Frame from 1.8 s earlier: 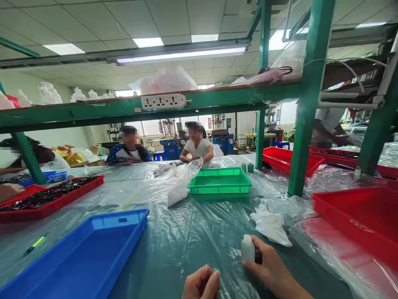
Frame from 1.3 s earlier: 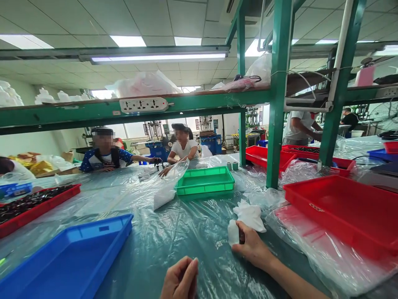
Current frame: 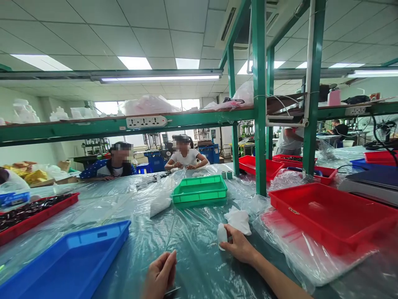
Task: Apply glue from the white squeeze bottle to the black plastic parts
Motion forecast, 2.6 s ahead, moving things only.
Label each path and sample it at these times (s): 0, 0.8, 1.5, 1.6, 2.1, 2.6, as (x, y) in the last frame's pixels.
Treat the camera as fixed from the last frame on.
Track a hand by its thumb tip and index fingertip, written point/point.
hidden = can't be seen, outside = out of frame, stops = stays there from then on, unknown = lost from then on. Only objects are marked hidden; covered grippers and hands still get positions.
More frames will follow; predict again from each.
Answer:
right hand: (218, 242)/(218, 235) (219, 247)/(225, 246) (219, 250)/(225, 247) stops

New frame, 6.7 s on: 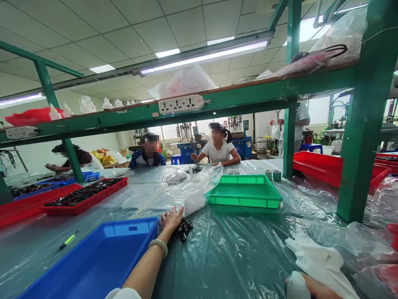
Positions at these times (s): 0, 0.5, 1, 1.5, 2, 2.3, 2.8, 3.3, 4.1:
white squeeze bottle: hidden (296, 293) (296, 292) (296, 290) (297, 291) (300, 284) stops
pile of black plastic parts: (182, 229) (191, 235) (205, 251) (215, 257) (207, 264) (212, 279) (212, 265) stops
left hand: (181, 210)/(175, 208) (195, 222)/(193, 224) (211, 222)/(209, 228) (225, 249)/(220, 244) (197, 258)/(187, 248) (210, 253)/(215, 250) (192, 289)/(208, 277) (214, 295)/outside (205, 291)/(210, 289)

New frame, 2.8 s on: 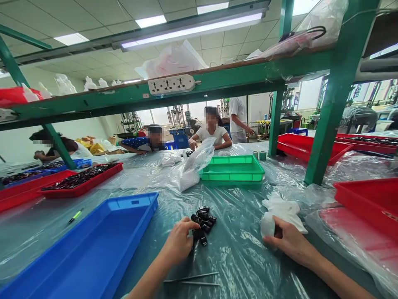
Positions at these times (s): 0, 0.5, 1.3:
left hand: (188, 237)/(200, 230) (204, 239)/(203, 246) (198, 238)/(201, 237)

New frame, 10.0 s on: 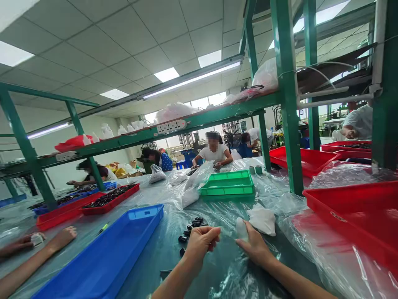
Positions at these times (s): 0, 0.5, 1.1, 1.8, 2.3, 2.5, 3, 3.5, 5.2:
white squeeze bottle: (241, 230) (236, 242) (237, 245) (237, 246) (237, 246) (237, 247) (239, 248) (242, 250) (236, 241)
black plastic part: hidden hidden hidden hidden hidden hidden hidden (196, 243) (226, 256)
small yellow nozzle tip: hidden hidden (228, 228) hidden hidden hidden (238, 236) (243, 238) (238, 232)
left hand: (224, 226)/(220, 239) (230, 215)/(227, 227) (229, 219)/(227, 230) (233, 226)/(233, 235) (234, 226)/(236, 236) (235, 226)/(237, 236) (207, 229)/(211, 230) (199, 247)/(203, 247) (226, 247)/(223, 257)
right hand: (237, 237)/(236, 224) (233, 249)/(230, 234) (233, 254)/(231, 239) (232, 251)/(230, 238) (233, 251)/(230, 239) (233, 251)/(230, 237) (235, 252)/(235, 241) (236, 253)/(239, 238) unknown

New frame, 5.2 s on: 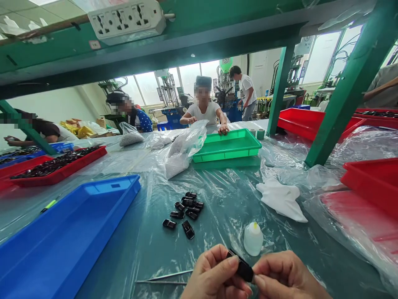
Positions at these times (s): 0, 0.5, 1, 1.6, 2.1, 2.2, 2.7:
white squeeze bottle: (253, 239) (253, 239) (253, 239) (262, 241) stops
black plastic part: (240, 266) (238, 260) (233, 260) (224, 250) (222, 245) (222, 246) (224, 247)
small yellow nozzle tip: (255, 225) (255, 225) (255, 225) (248, 238) (246, 245) stops
left hand: (241, 255)/(231, 263) (236, 249)/(231, 258) (235, 248)/(226, 258) (224, 242)/(219, 255) (221, 240)/(218, 249) (221, 240)/(218, 249) (224, 242)/(219, 249)

